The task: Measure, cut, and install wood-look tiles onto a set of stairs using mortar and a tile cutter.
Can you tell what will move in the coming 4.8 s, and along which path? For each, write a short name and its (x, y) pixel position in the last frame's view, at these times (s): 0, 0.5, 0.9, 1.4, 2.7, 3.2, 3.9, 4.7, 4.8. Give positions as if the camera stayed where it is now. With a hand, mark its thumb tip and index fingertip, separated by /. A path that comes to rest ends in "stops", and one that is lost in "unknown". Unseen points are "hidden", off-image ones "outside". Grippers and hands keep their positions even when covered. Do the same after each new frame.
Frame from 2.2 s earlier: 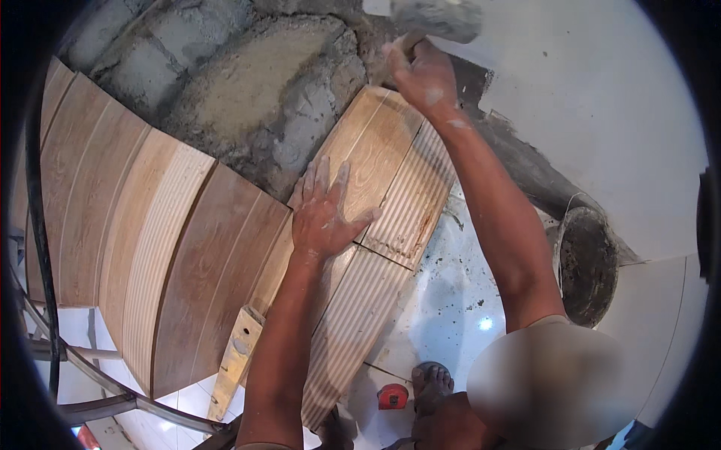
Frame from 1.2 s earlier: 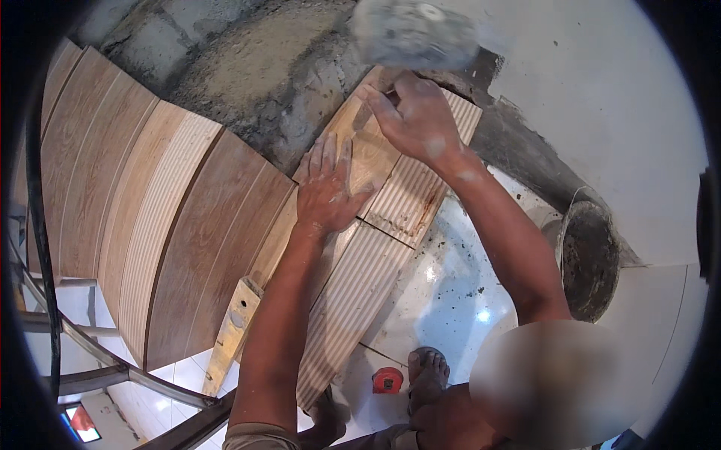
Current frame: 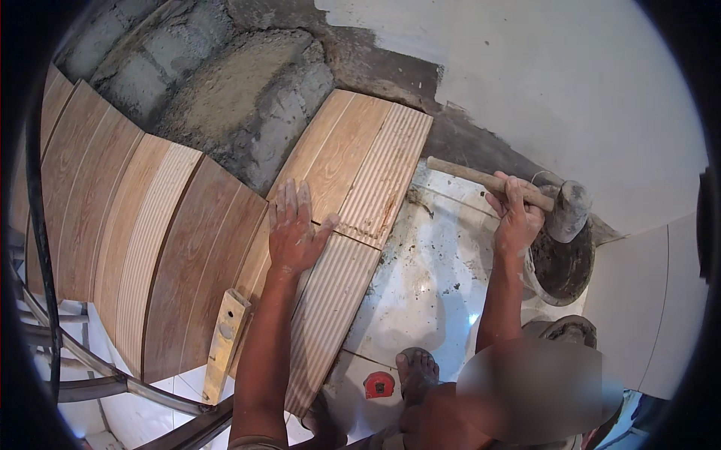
rubber mallet with wooden handle: (535, 199) (505, 236) (506, 235) (504, 234) (511, 217) (510, 222) (508, 216) (376, 42) (373, 38)
right hand: (513, 180)/(511, 177) (485, 222)/(480, 219) (487, 221)/(480, 219) (483, 222)/(477, 219) (492, 201)/(486, 200) (490, 206)/(483, 204) (488, 199)/(481, 197) (354, 57)/(368, 59) (350, 54)/(363, 58)

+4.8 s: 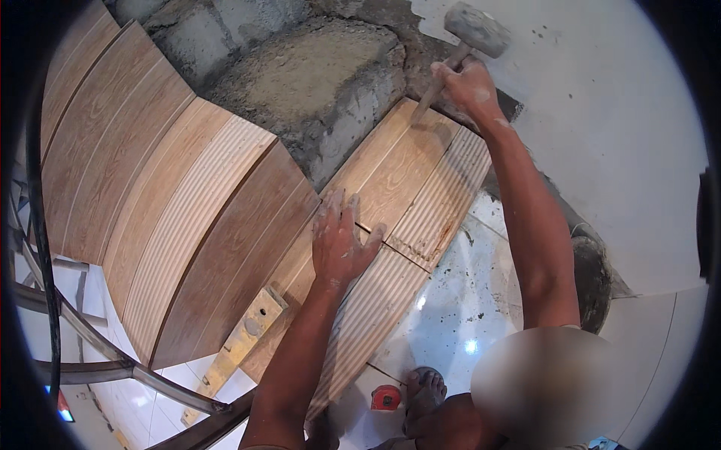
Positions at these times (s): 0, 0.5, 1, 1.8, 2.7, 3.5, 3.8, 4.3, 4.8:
rubber mallet with wooden handle: (457, 56) (439, 56) (462, 103) (424, 124) (416, 127) (417, 132) (397, 186) (400, 194) (491, 184)
left hand: (377, 229)/(353, 198) (381, 232)/(353, 199) (385, 233)/(354, 199) (389, 239)/(371, 225) (359, 224)/(356, 210) (368, 232)/(363, 213) (368, 232)/(363, 220) (367, 229)/(361, 221) (375, 238)/(362, 224)
right hand: (433, 67)/(442, 73) (416, 63)/(430, 71) (465, 106)/(473, 107) (426, 123)/(429, 131) (416, 124)/(422, 128) (417, 139)/(418, 140) (406, 195)/(410, 181) (411, 204)/(412, 193) (492, 186)/(485, 195)

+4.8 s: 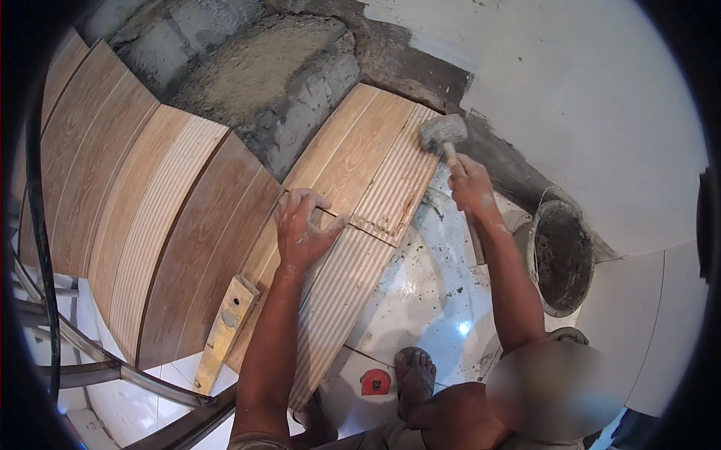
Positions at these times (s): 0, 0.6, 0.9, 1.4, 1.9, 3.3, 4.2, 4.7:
rubber mallet with wooden handle: (452, 156) (474, 164) (479, 172) (463, 169) (467, 168) (390, 122) (475, 178) (460, 183)
left hand: (340, 220)/(325, 208) (342, 221)/(326, 210) (346, 216)/(319, 183) (350, 219)/(326, 186) stops
right hand: (452, 158)/(447, 168) (469, 168)/(460, 172) (478, 171)/(467, 175) (461, 166)/(453, 172) (464, 167)/(457, 170) (387, 127)/(388, 124) (471, 178)/(461, 185) (457, 186)/(448, 186)

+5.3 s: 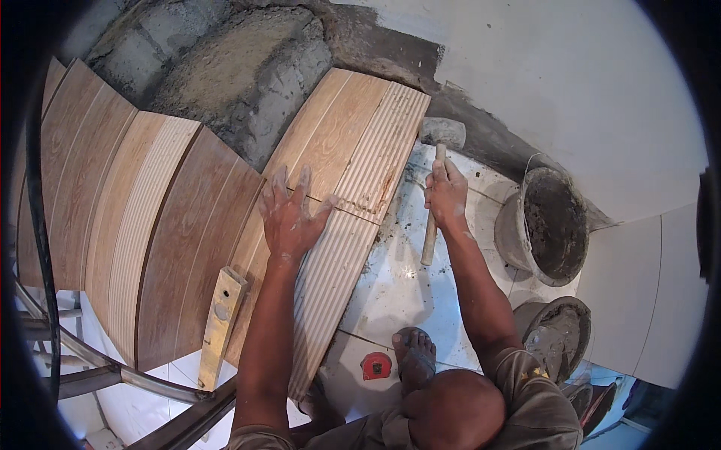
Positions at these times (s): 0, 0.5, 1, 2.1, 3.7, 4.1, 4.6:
rubber mallet with wooden handle: (440, 157) (446, 158) (442, 158) (341, 148) (438, 150) (439, 144) (442, 142)
left hand: (332, 202)/(305, 170) (293, 191)/(273, 176) (322, 198)/(291, 176) (328, 200)/(291, 175) unknown
right hand: (438, 159)/(430, 159) (444, 161)/(434, 164) (439, 163)/(431, 170) (351, 160)/(353, 143) (433, 154)/(425, 158) (435, 144)/(429, 142) (437, 144)/(431, 143)

